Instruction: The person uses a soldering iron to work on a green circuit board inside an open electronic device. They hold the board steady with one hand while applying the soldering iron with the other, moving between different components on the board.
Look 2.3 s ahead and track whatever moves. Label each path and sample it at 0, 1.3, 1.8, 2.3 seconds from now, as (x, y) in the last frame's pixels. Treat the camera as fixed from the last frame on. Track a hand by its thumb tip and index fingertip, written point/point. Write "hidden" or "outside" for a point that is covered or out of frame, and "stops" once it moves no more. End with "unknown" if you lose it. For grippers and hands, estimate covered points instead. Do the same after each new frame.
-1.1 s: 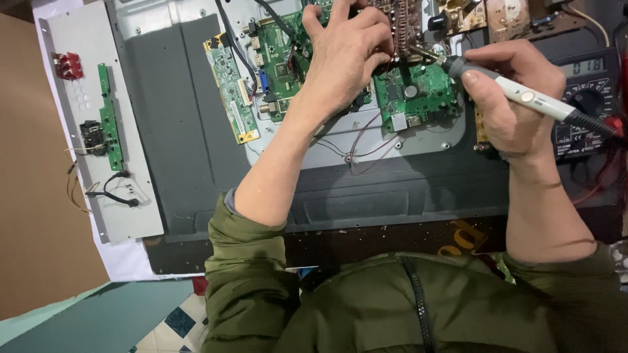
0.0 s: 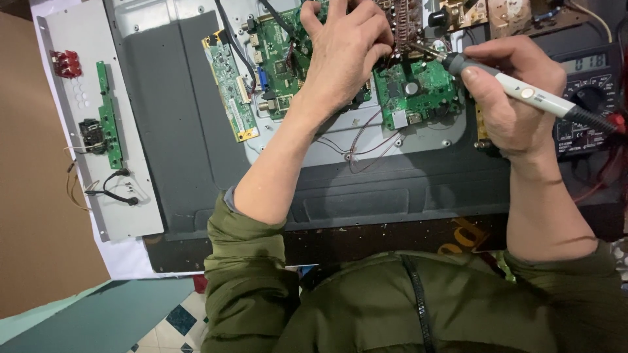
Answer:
left hand: (388, 41)/(380, 45) (386, 49)/(375, 44) (386, 53)/(379, 44) (392, 53)/(381, 47)

